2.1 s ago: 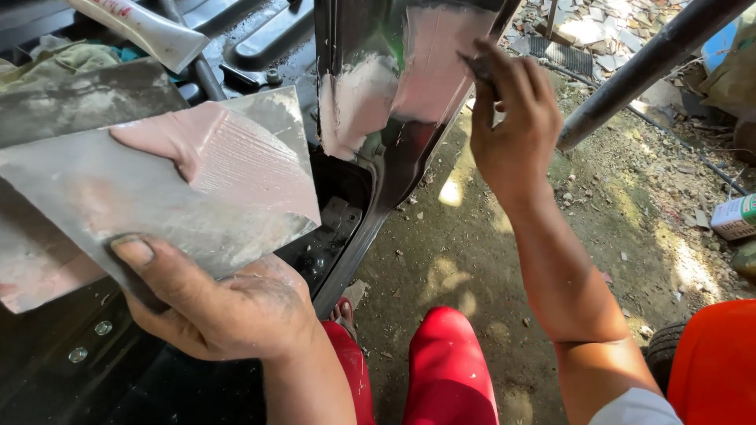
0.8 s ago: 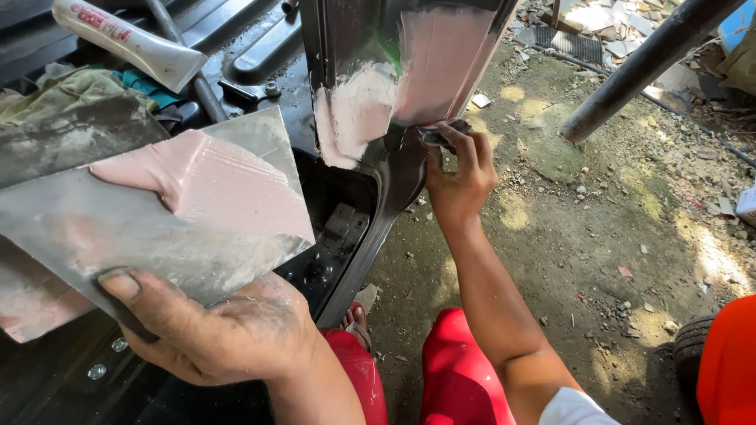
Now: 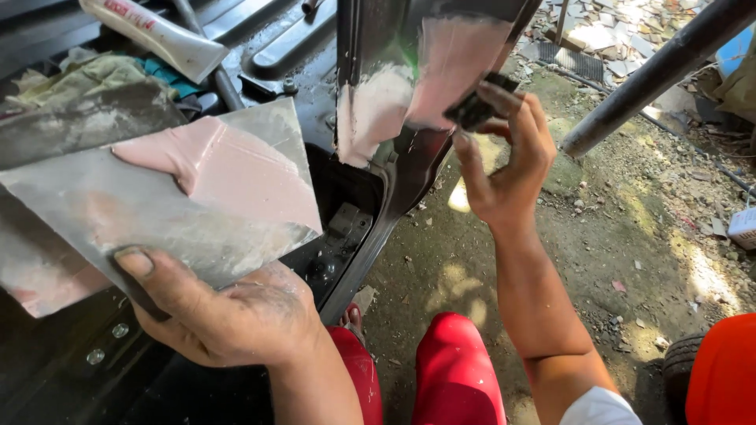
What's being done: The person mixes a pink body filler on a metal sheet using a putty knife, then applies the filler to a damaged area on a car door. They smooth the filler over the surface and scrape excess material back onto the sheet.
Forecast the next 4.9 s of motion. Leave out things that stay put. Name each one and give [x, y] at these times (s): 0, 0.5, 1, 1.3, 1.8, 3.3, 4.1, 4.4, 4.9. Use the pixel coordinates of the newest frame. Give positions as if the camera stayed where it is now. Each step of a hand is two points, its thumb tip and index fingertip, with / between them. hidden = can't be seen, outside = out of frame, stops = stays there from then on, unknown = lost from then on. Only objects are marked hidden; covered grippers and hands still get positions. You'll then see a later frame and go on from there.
pair of metal sheets with pink filler: [154, 189] [159, 198] [172, 196] [166, 204] [183, 202] [172, 205] [166, 203] [159, 201] [165, 204]
small dark putty knife: [480, 103] [434, 104] [425, 115] [415, 81] [392, 111] [387, 95] [397, 92] [406, 93] [418, 124]
left hand: [183, 268]/[149, 261] [160, 266]/[118, 246] [197, 265]/[162, 265] [173, 272]/[146, 268] [219, 245]/[199, 222] [174, 248]/[198, 203] [168, 248]/[178, 196] [165, 247]/[181, 198] [181, 253]/[158, 238]
right hand: [465, 122]/[480, 93] [429, 114]/[434, 96] [425, 121]/[422, 103] [425, 88]/[411, 73] [405, 109]/[396, 99] [386, 100]/[373, 103] [387, 92]/[378, 102] [397, 96]/[392, 108] [427, 116]/[417, 111]

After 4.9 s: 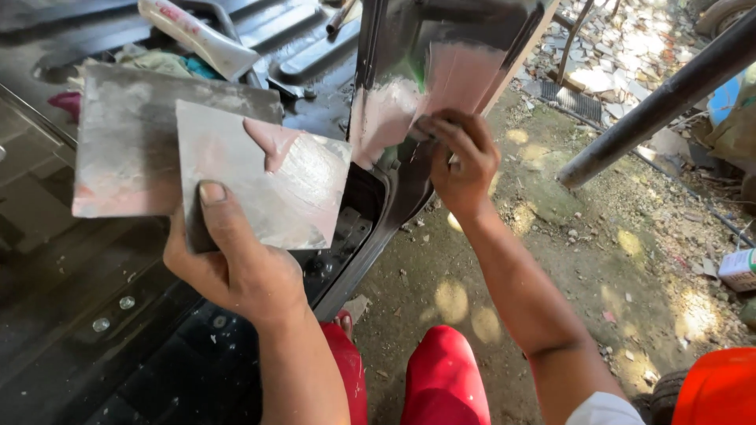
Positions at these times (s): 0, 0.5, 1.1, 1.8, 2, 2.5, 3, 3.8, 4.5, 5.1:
pair of metal sheets with pink filler: [215, 159] [226, 153] [224, 156] [205, 159] [209, 159] [198, 155] [205, 156] [196, 163] [199, 155] [205, 157]
small dark putty knife: [425, 130] [420, 145] [417, 153] [407, 84] [409, 91] [437, 132] [458, 104] [429, 101] [444, 83] [433, 97]
left hand: [224, 199]/[203, 188] [225, 192]/[212, 196] [224, 195]/[213, 197] [203, 199]/[196, 204] [206, 196]/[198, 200] [196, 198]/[189, 202] [201, 198]/[190, 203] [196, 201]/[184, 203] [197, 198]/[189, 203] [206, 193]/[195, 198]
right hand: [434, 125]/[425, 118] [426, 148]/[418, 143] [425, 168]/[417, 153] [423, 71]/[410, 78] [430, 81]/[409, 87] [454, 130]/[440, 124] [466, 114]/[456, 95] [442, 113]/[433, 95] [464, 84]/[445, 71] [436, 103]/[429, 90]

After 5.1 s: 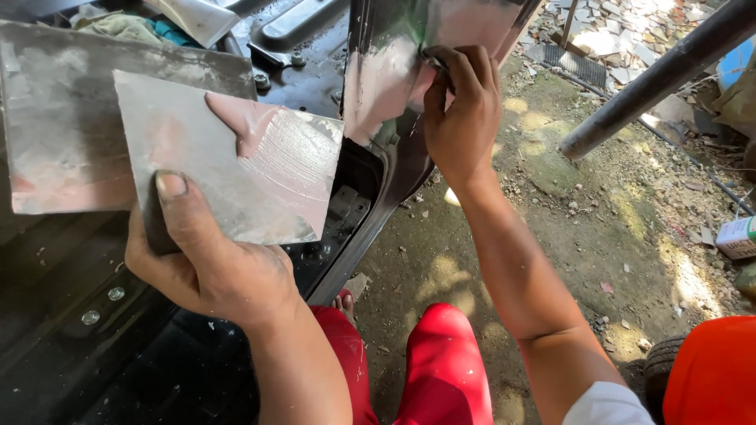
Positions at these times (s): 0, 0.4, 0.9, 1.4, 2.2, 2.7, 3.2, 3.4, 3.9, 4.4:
pair of metal sheets with pink filler: [172, 139] [176, 137] [172, 136] [166, 138] [184, 140] [193, 139] [291, 168] [298, 172] [260, 168] [258, 160]
small dark putty knife: [435, 61] [473, 76] [453, 32] [452, 18] [432, 78] [423, 110] [475, 223] [450, 259] [484, 38] [457, 61]
left hand: [176, 183]/[166, 188] [178, 183]/[168, 186] [174, 184]/[163, 186] [168, 187]/[158, 191] [183, 183]/[170, 184] [192, 184]/[174, 184] [245, 185]/[238, 168] [253, 198]/[251, 183] [191, 187]/[210, 174] [193, 185]/[210, 175]
right hand: [438, 69]/[431, 54] [482, 80]/[468, 60] [464, 28]/[449, 13] [474, 23]/[445, 3] [446, 94]/[432, 68] [434, 122]/[419, 98] [472, 217]/[477, 204] [461, 281]/[456, 257] [504, 36]/[482, 27] [477, 66]/[454, 48]

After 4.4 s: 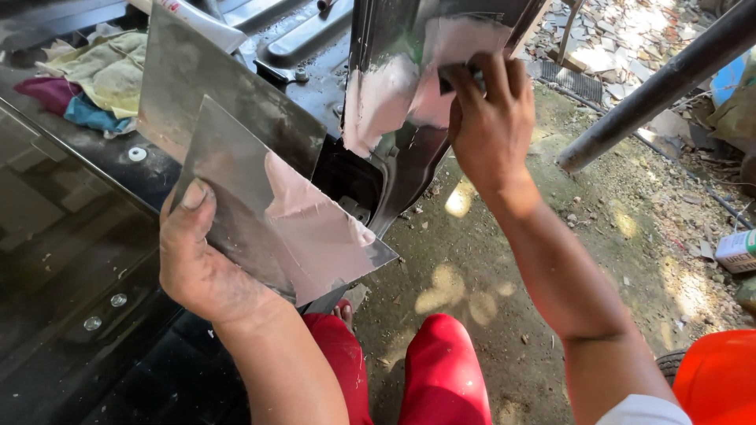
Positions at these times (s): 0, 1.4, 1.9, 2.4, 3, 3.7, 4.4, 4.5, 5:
pair of metal sheets with pink filler: [260, 171] [284, 180] [318, 188] [282, 177] [278, 175] [289, 214] [265, 241] [288, 242] [338, 299]
small dark putty knife: [452, 79] [444, 172] [447, 109] [453, 24] [418, 126] [513, 105] [452, 198] [469, 266] [479, 180]
left hand: [198, 195]/[215, 185] [238, 189]/[242, 175] [276, 195]/[278, 221] [231, 193]/[247, 200] [229, 193]/[243, 190] [277, 223]/[280, 226] [254, 254]/[264, 262] [267, 250]/[273, 252] [313, 299]/[338, 290]
right hand: [471, 84]/[450, 67] [445, 178]/[432, 170] [418, 245]/[408, 239] [454, 24]/[447, 12] [425, 139]/[418, 119] [517, 113]/[499, 110] [454, 198]/[442, 189] [471, 262]/[451, 257] [486, 185]/[476, 171]

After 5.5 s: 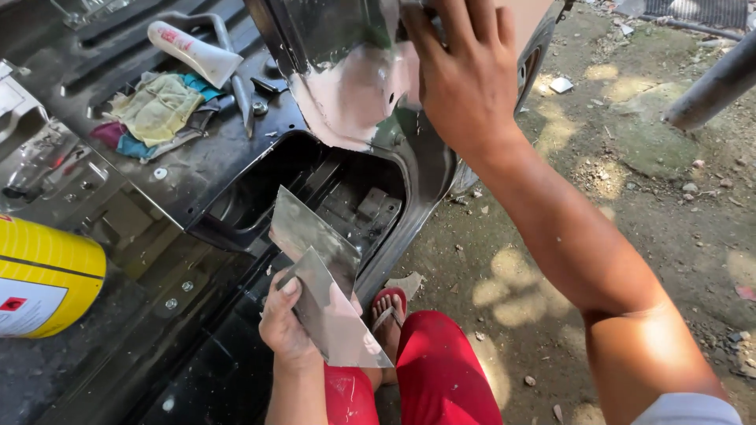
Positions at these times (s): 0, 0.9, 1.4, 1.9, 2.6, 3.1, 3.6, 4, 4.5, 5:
pair of metal sheets with pink filler: [324, 283] [318, 273] [374, 293] [334, 272] [330, 270] [308, 266] [323, 264] [317, 264] [287, 258] [319, 259]
small dark putty knife: [413, 18] [396, 305] [409, 232] [410, 129] [386, 119] [363, 157] [407, 159] [379, 132] [406, 207] [376, 226]
left hand: [298, 288]/[305, 280] [292, 281]/[317, 277] [366, 298]/[366, 316] [313, 287]/[311, 277] [309, 278]/[308, 271] [290, 269]/[303, 257] [298, 283]/[303, 285] [306, 287]/[297, 283] [268, 255]/[279, 251] [308, 264]/[312, 267]
right hand: [434, 33]/[413, 6] [393, 320]/[383, 299] [409, 248]/[407, 223] [419, 133]/[403, 119] [389, 119]/[380, 98] [358, 147]/[352, 151] [419, 167]/[387, 117] [386, 135]/[352, 57] [409, 213]/[359, 167] [383, 219]/[381, 197]

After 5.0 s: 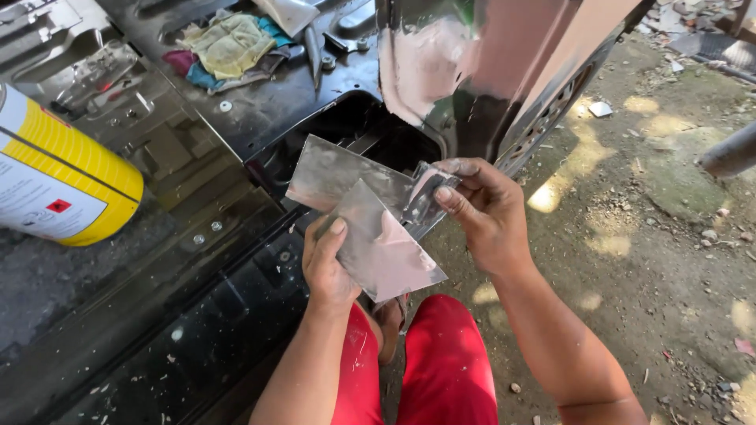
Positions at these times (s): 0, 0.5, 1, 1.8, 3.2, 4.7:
pair of metal sheets with pink filler: [366, 217] [350, 198] [344, 200] [341, 201] [340, 203] [363, 217]
left hand: [354, 219]/[358, 223] [325, 203]/[329, 208] [323, 210]/[338, 210] [317, 212]/[313, 210] [316, 216]/[311, 210] [337, 222]/[344, 215]
right hand: [437, 190]/[437, 169] [439, 236]/[438, 187] [435, 234]/[417, 210] [427, 84]/[427, 30] [467, 77]/[460, 13] [430, 257]/[434, 206]

